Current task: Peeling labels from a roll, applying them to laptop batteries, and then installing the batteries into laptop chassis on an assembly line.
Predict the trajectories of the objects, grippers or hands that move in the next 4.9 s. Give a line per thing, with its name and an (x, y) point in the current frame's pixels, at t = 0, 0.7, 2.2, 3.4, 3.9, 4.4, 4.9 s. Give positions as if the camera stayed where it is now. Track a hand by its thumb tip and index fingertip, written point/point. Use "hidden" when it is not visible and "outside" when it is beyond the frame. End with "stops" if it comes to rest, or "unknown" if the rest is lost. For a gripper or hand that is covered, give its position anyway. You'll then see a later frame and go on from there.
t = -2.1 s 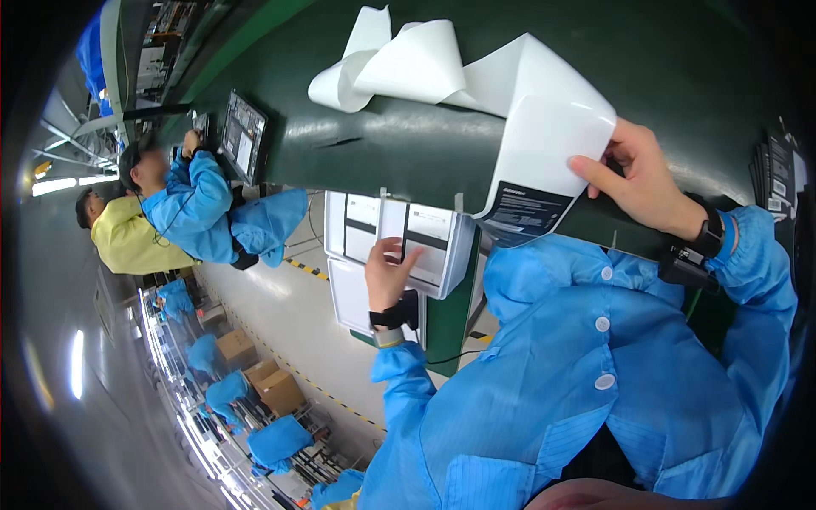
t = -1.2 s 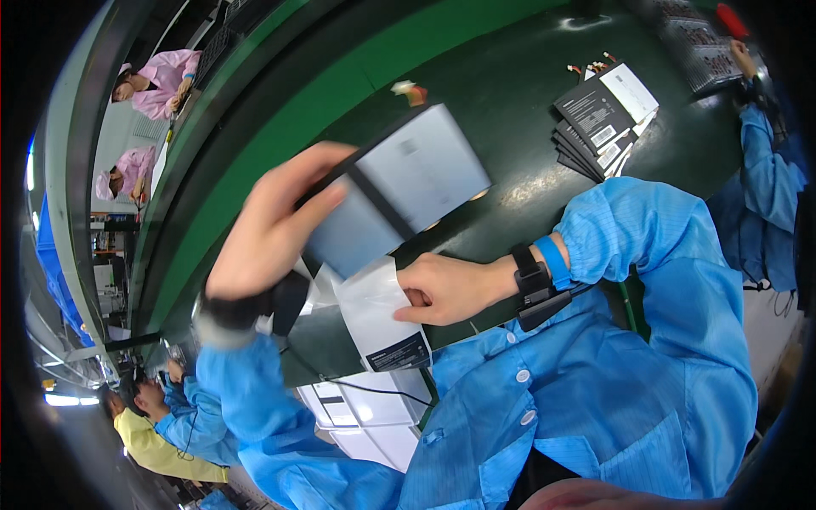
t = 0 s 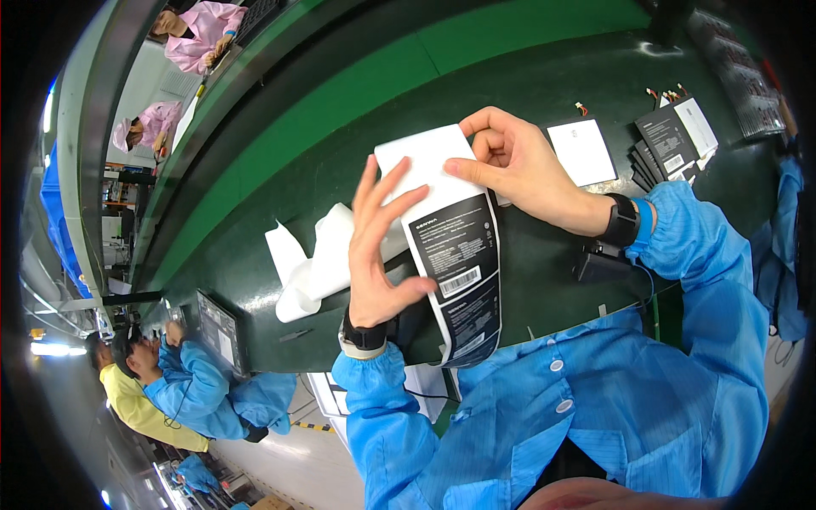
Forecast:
white label backing strip: (440, 217) (419, 209) (422, 285) (462, 284) (466, 283) stops
black barcode label: (454, 245) (422, 224) (433, 202) (522, 172) stops
left hand: (452, 279)/(419, 186) (418, 218)/(382, 162) (358, 213)/(360, 226) (456, 245)/(487, 189) stops
right hand: (450, 166)/(458, 144) (452, 162)/(459, 84) (484, 164)/(490, 147) (539, 140)/(547, 142) (544, 134)/(552, 136) (543, 136)/(549, 140) (543, 138)/(549, 142)

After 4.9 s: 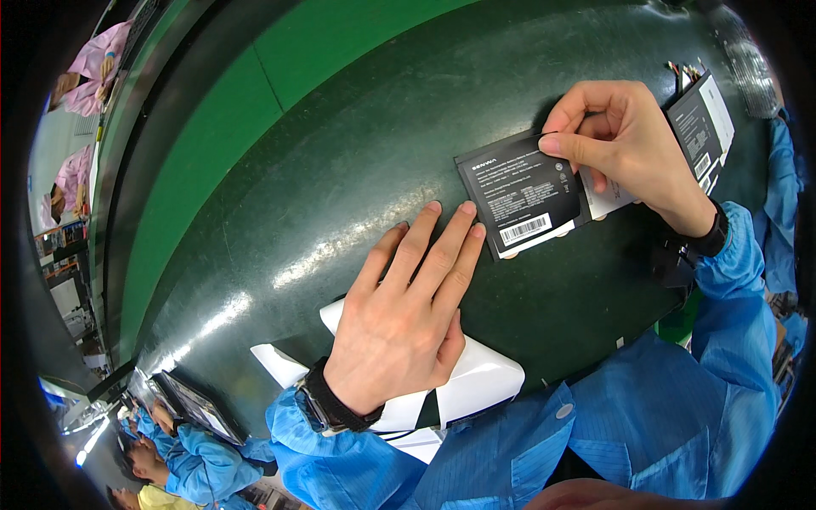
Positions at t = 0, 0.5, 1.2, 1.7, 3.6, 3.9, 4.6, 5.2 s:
right hand: (546, 142)/(553, 143) (548, 138)/(554, 140) (547, 141)/(552, 143) (550, 137)/(554, 137) (550, 144)/(555, 140) (548, 142)/(554, 139) (548, 142)/(554, 139) (546, 110)/(558, 119)

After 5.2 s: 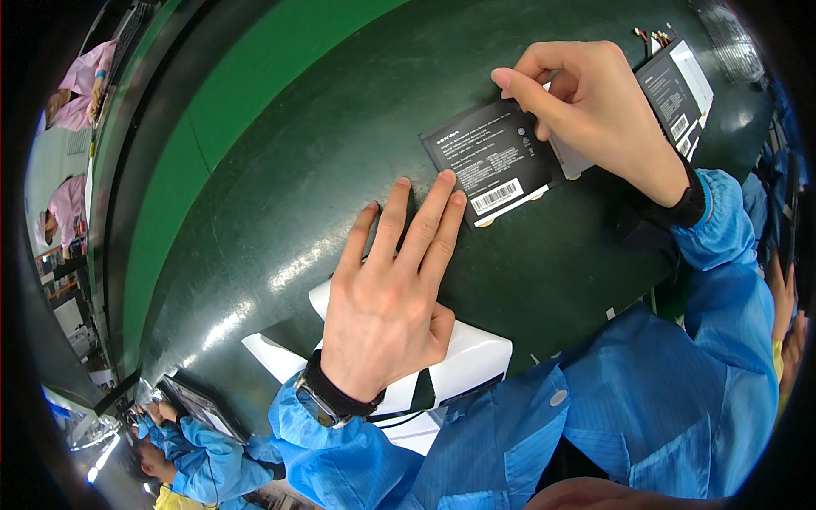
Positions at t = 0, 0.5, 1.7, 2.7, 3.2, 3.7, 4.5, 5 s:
white label backing strip: (462, 360) (464, 363) (462, 366) (462, 370) (454, 370) (455, 368) (449, 369) (438, 368)
black and white laptop battery: (542, 149) (542, 149) (542, 149) (542, 149) (542, 149) (539, 144) (674, 84) (674, 84)
black barcode label: (491, 161) (476, 162) (476, 162) (476, 162) (476, 162) (479, 157) (671, 99) (671, 99)
left hand: (412, 304)/(454, 199) (417, 300)/(451, 203) (425, 303)/(457, 199) (429, 302)/(463, 205) (423, 300)/(443, 204) (419, 303)/(432, 207) (422, 304)/(431, 205) (405, 287)/(428, 207)
right hand: (501, 84)/(518, 93) (521, 286)/(471, 193) (501, 256)/(468, 129) (533, 246)/(517, 138) (622, 160)/(613, 103) (618, 135)/(602, 86) (711, 72)/(709, 60) (457, 363)/(447, 318)

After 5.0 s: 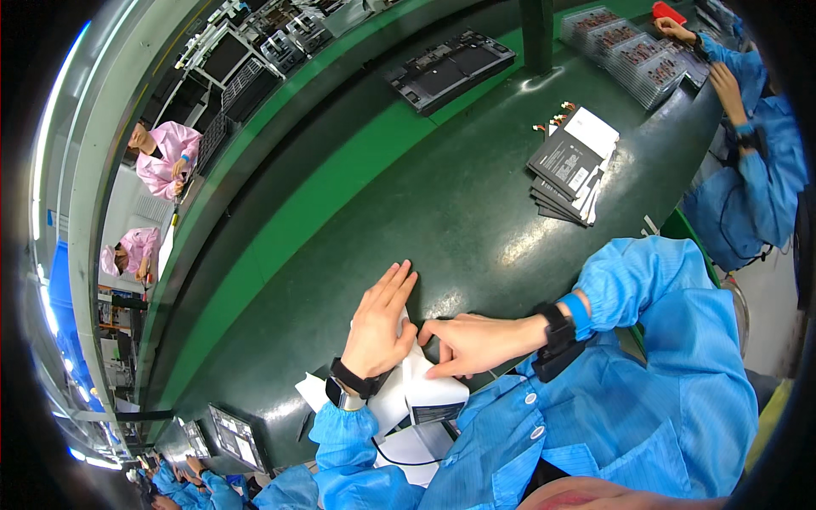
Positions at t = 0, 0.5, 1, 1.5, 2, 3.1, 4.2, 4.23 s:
white label backing strip: (423, 380) (410, 325) (414, 327) (411, 354) (407, 353) (385, 375) (376, 451) (379, 452)
left hand: (403, 324)/(414, 275) (341, 334)/(323, 297) (406, 368)/(369, 339) (393, 398)/(373, 400) (435, 419)/(410, 406) (363, 398)/(325, 364) outside outside
right hand: (435, 374)/(433, 349) (408, 298)/(415, 295) (410, 312)/(386, 274) (423, 369)/(384, 347) (413, 362)/(394, 352) (359, 328)/(347, 308) (593, 132)/(587, 119) (595, 130)/(592, 116)

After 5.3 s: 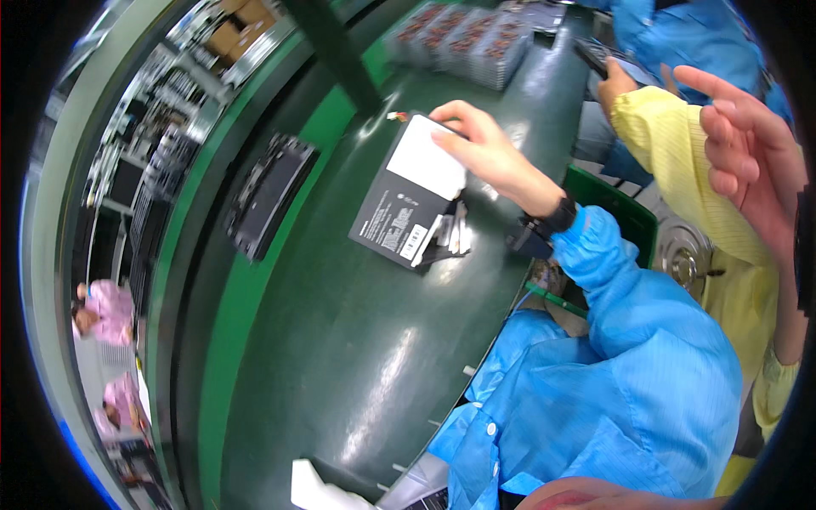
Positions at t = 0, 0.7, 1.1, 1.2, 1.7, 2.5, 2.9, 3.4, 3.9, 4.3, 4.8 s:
black and white laptop battery: (411, 191) (432, 291) (432, 292) (433, 290) (433, 289) (403, 332) (383, 350) (375, 351) (360, 355) (362, 380) (347, 365)
black barcode label: (394, 224) (411, 325) (412, 323) (413, 320) (414, 317) (392, 372) (393, 392) (387, 391) (383, 384) (380, 386) (377, 388)
open laptop chassis: (272, 195) (272, 195) (275, 186) (279, 182) (268, 186) (317, 332) stops
tan adhesive liner strip: hidden hidden hidden hidden hidden hidden hidden hidden (366, 358) (352, 370) (355, 382)
left hand: outside (243, 242)/(247, 251) (261, 224)/(263, 236) (262, 225)/(267, 239) (237, 212)/(247, 217) (284, 401)/(273, 390) (351, 365)/(357, 354) (344, 361)/(354, 349) (323, 367)/(328, 361) (331, 377)/(352, 359) (313, 375)/(321, 369)
right hand: (435, 136)/(430, 124) (464, 242)/(453, 219) (467, 241)/(458, 221) (465, 243)/(456, 222) (468, 241)/(459, 218) (406, 278)/(388, 268) (354, 299)/(352, 305) (361, 313)/(375, 320) (368, 357)/(369, 357) (363, 359)/(372, 366) (375, 389)/(376, 388)

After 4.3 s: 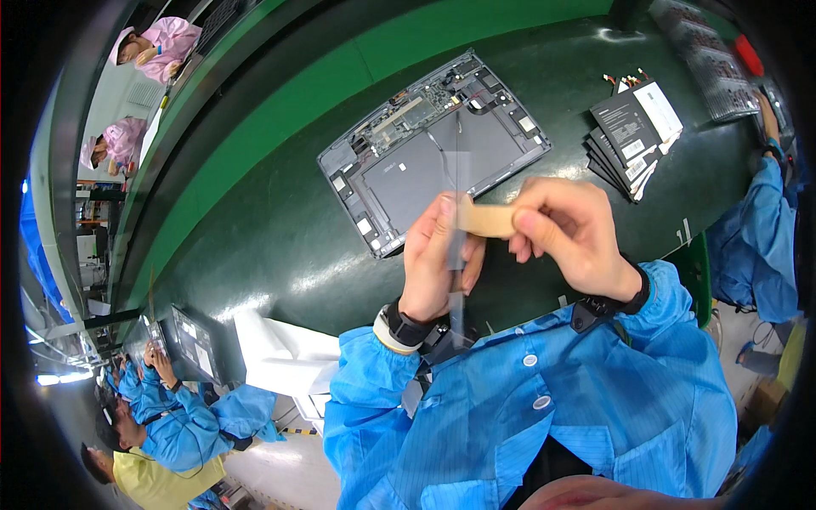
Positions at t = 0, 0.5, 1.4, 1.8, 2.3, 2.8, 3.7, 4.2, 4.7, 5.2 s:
black and white laptop battery: (458, 236) (443, 208) (395, 237) (334, 252) (334, 275) (540, 268) (550, 44) (464, 110) (428, 155) (435, 162)
black barcode label: (463, 255) (455, 255) hidden hidden hidden (500, 316) (504, 31) (418, 130) (395, 180) (399, 187)
tan adhesive liner strip: (487, 219) (476, 235) (457, 262) (474, 277) (659, 270) hidden hidden hidden hidden hidden
tan adhesive liner strip: hidden (480, 263) (454, 301) (466, 298) (663, 274) hidden hidden hidden hidden hidden
thin black ribbon cable: (441, 150) (441, 150) (441, 150) (441, 150) (441, 150) (441, 150) (448, 168) (483, 226) (450, 150) (450, 150)
left hand: (443, 210)/(473, 206) (409, 194)/(417, 194) (362, 213)/(396, 214) (355, 209)/(365, 227) (340, 243)/(363, 252) (536, 258)/(506, 238) (429, 135)/(414, 124) (487, 276)/(480, 268) (383, 228)/(370, 203) (372, 204)/(355, 172)
right hand: (516, 216)/(512, 231) (489, 258)/(493, 257) (465, 314)/(477, 306) (496, 306)/(500, 301) (671, 283)/(673, 276) (678, 265)/(646, 263) (635, 73)/(620, 61) (543, 75)/(537, 81) (486, 106)/(492, 112) (495, 114)/(509, 115)

